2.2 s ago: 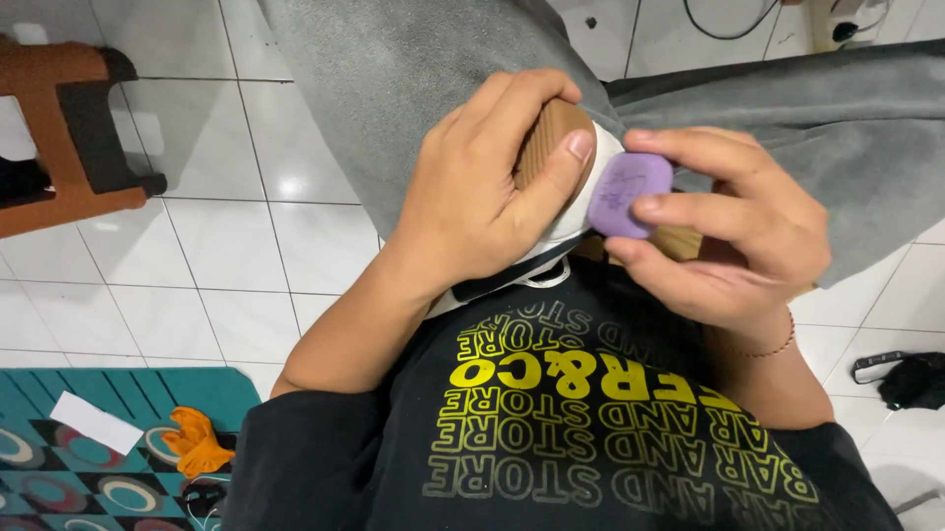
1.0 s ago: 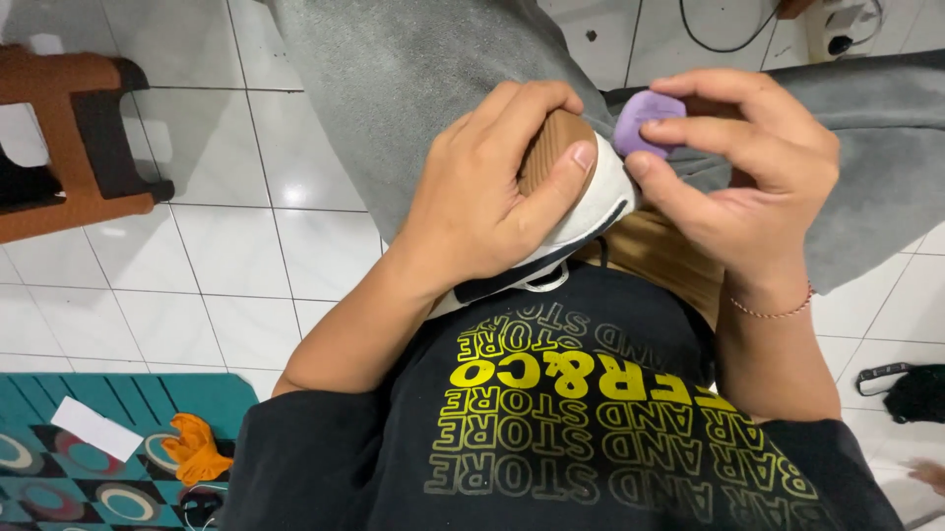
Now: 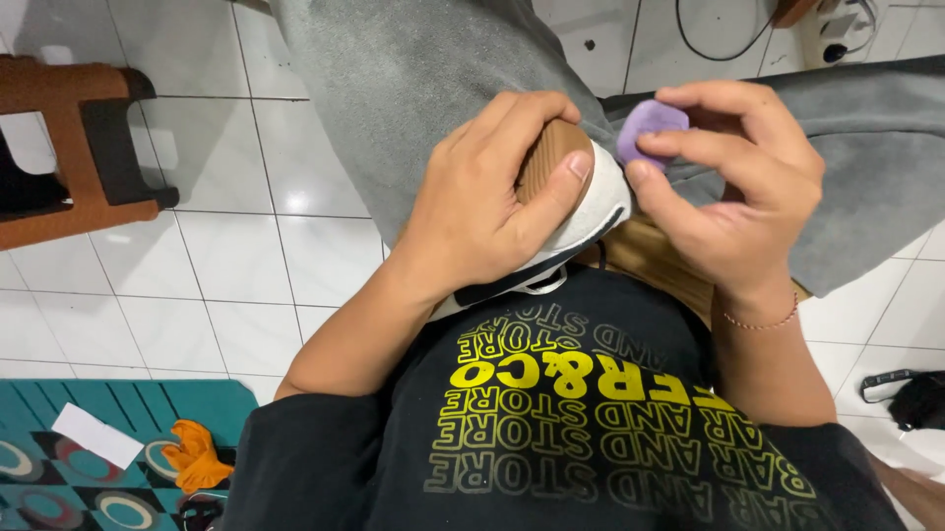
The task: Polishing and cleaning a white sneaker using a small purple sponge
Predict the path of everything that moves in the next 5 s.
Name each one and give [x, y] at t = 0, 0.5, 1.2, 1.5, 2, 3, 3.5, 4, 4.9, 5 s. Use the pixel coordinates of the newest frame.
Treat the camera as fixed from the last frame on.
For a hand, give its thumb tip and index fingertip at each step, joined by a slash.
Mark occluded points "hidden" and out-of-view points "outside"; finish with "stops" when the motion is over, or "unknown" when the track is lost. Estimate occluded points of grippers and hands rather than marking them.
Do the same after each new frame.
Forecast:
white sneaker with brown sole: [569, 221] [561, 226] [559, 221] [564, 220] [555, 225] [566, 219] [562, 227] [548, 241] [562, 233] [544, 236]
small purple sponge: [651, 134] [624, 194] [618, 210] [649, 151] [592, 234] [649, 145] [627, 210] [599, 224] [637, 191] [590, 241]
right hand: [634, 146]/[648, 140] [604, 227]/[624, 205] [591, 250]/[608, 229] [622, 173]/[639, 167] [563, 260]/[577, 249] [618, 164]/[636, 160] [592, 243]/[613, 228] [576, 250]/[588, 238] [607, 210]/[622, 212] [561, 265]/[575, 258]

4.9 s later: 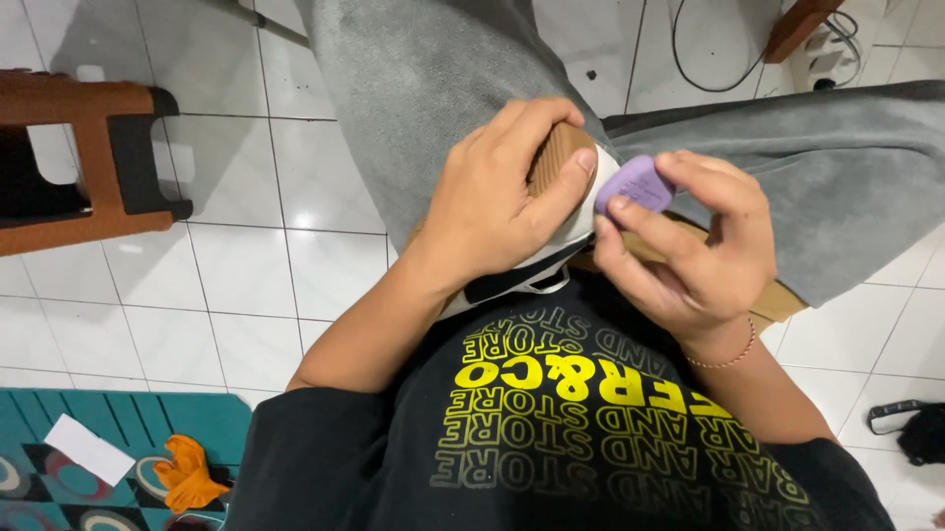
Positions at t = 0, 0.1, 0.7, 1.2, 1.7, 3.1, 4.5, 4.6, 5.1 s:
white sneaker with brown sole: [565, 226] [549, 228] [569, 221] [552, 218] [559, 209] [545, 201] stops
small purple sponge: [635, 187] [592, 236] [649, 162] [587, 229] [631, 182] [618, 152] [636, 160] [591, 199] [617, 148]
left hand: [583, 159]/[580, 127] [581, 153]/[578, 124] [585, 153]/[580, 124] [579, 135]/[572, 115] [579, 126]/[569, 107] [582, 99]/[563, 95] [582, 98]/[563, 85] [586, 99]/[567, 88] [579, 104]/[564, 93]
right hand: [607, 207]/[621, 206] [564, 260]/[577, 249] [623, 183]/[637, 183] [563, 243]/[568, 242] [605, 201]/[618, 198] [597, 170]/[606, 163] [611, 171]/[620, 167] [566, 218]/[575, 210] [598, 169]/[606, 159]

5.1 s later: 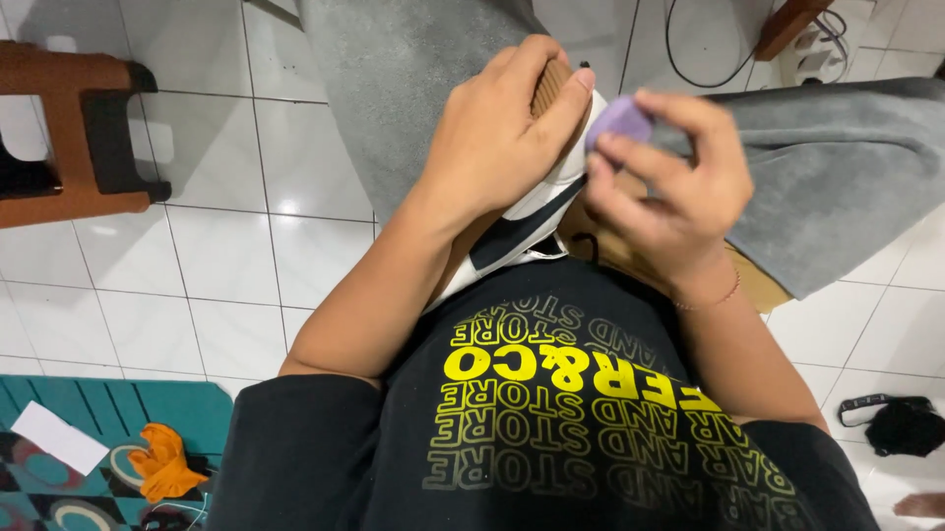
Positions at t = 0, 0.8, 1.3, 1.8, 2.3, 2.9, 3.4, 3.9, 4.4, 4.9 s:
white sneaker with brown sole: [549, 181] [560, 178] [558, 188] [561, 183] [560, 184] [561, 184] [562, 183] [563, 186] [570, 184] [617, 207]
small purple sponge: [619, 127] [650, 115] [620, 147] [629, 95] [631, 160] [655, 134] [641, 133] [645, 93] [658, 103] [733, 172]
left hand: [582, 79]/[566, 69] [585, 87]/[572, 75] [580, 97]/[573, 86] [581, 101]/[570, 84] [578, 101]/[571, 82] [577, 101]/[571, 82] [581, 101]/[574, 82] [581, 108]/[574, 86] [588, 117]/[575, 88] [644, 247]/[608, 130]
right hand: [598, 149]/[608, 138] [632, 132]/[641, 126] [603, 169]/[614, 158] [619, 102]/[627, 95] [604, 194]/[625, 176] [635, 153]/[644, 142] [624, 147]/[633, 139] [638, 95]/[639, 91] [677, 94]/[659, 81] [782, 161]/[745, 147]

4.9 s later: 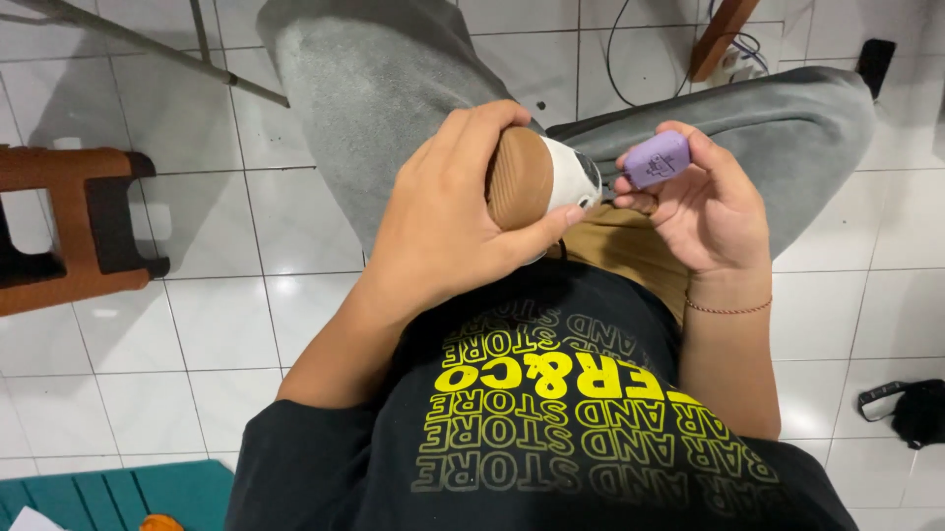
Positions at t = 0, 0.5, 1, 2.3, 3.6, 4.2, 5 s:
white sneaker with brown sole: [546, 184] [662, 227] [616, 185] [647, 99] [658, 171] [661, 185] [649, 193]
small purple sponge: [657, 158] [775, 173] [791, 173] [758, 166] [771, 132] [736, 132] [726, 165]
left hand: [575, 214]/[527, 124] [656, 338]/[659, 172] [612, 259]/[599, 137] [609, 138]/outside [640, 160]/[665, 100] [640, 175]/[666, 111] [634, 181]/[666, 116]
right hand: [694, 142]/[661, 136] [833, 152]/[775, 135] [859, 150]/[804, 144] [807, 160]/[781, 153] [733, 149]/[758, 153] [709, 134]/[734, 137] [705, 176]/[733, 173]

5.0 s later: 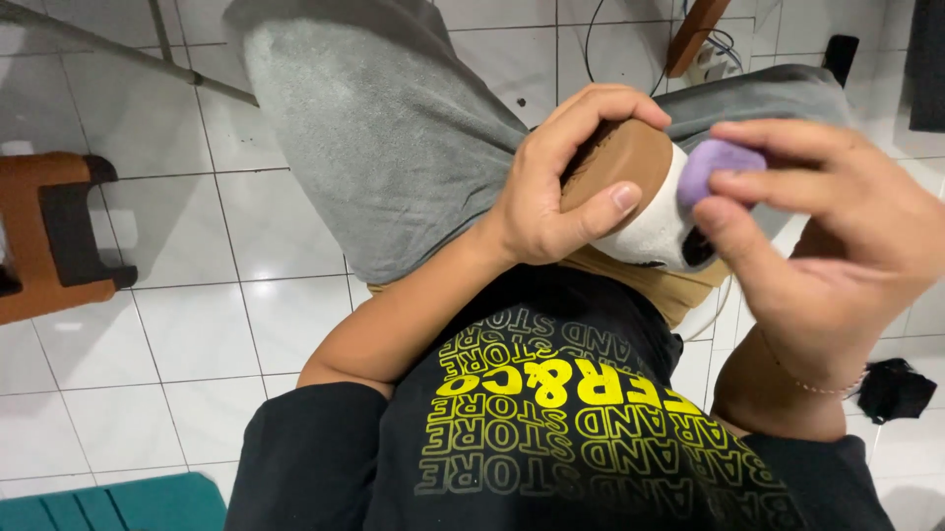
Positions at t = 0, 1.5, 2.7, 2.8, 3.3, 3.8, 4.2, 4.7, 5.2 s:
white sneaker with brown sole: [642, 204] [637, 173] [641, 148] [647, 163] [653, 154] [649, 153] [632, 163] [630, 183] [634, 190]
small purple sponge: [719, 174] [661, 226] [699, 181] [760, 142] [660, 222] [691, 196] [718, 164] [701, 203] [706, 167]
left hand: [628, 193]/[657, 124] [629, 174]/[653, 110] [633, 143]/[655, 77] [641, 153]/[663, 91] [644, 149]/[665, 86] [641, 147]/[664, 89] [623, 151]/[648, 88] [623, 185]/[653, 120] [617, 180]/[645, 112]
right hand: [698, 186]/[726, 182] [626, 264]/[638, 251] [657, 211]/[657, 204] [701, 173]/[720, 162] [624, 248]/[630, 242] [648, 227]/[669, 221] [675, 198]/[702, 185] [667, 235]/[696, 221] [681, 185]/[705, 186]

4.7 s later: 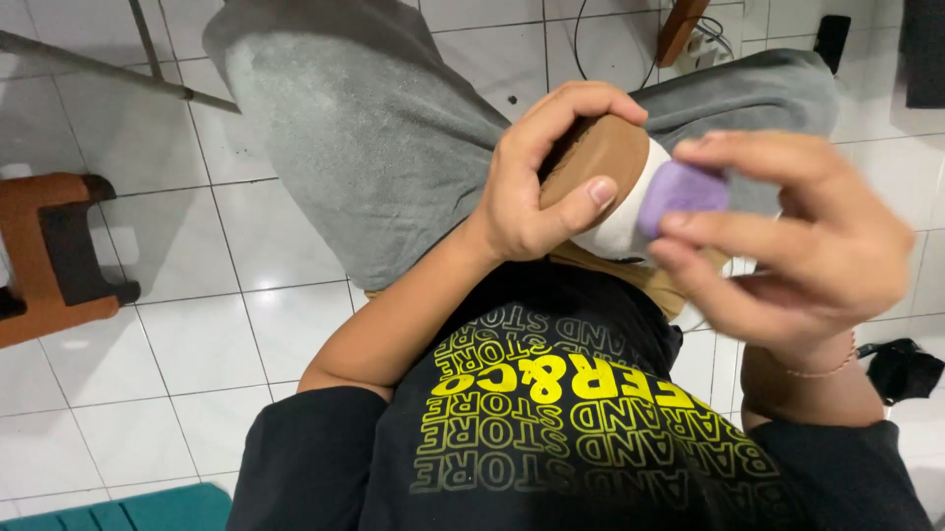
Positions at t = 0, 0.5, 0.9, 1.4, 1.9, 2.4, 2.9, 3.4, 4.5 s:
white sneaker with brown sole: [613, 184] [617, 190] [609, 216] [562, 278] [547, 279] [573, 200] [564, 193] [569, 189] [573, 182]
small purple sponge: [684, 201] [687, 164] [676, 180] [648, 191] [613, 216] [677, 197] [591, 221] [565, 235] [561, 235]
left hand: [605, 187]/[632, 120] [599, 182]/[624, 112] [589, 215]/[620, 146] [520, 332]/[564, 264] [538, 236]/[492, 183] [548, 179]/[561, 116] [556, 158]/[552, 124] [555, 153]/[557, 123] [554, 152]/[550, 115]
right hand: [653, 233]/[679, 219] [664, 183]/[688, 183] [661, 194]/[684, 194] [694, 165]/[656, 170] [654, 205]/[629, 199] [718, 202]/[702, 189] [578, 240]/[593, 225] [559, 244]/[576, 210] [553, 256]/[549, 245]

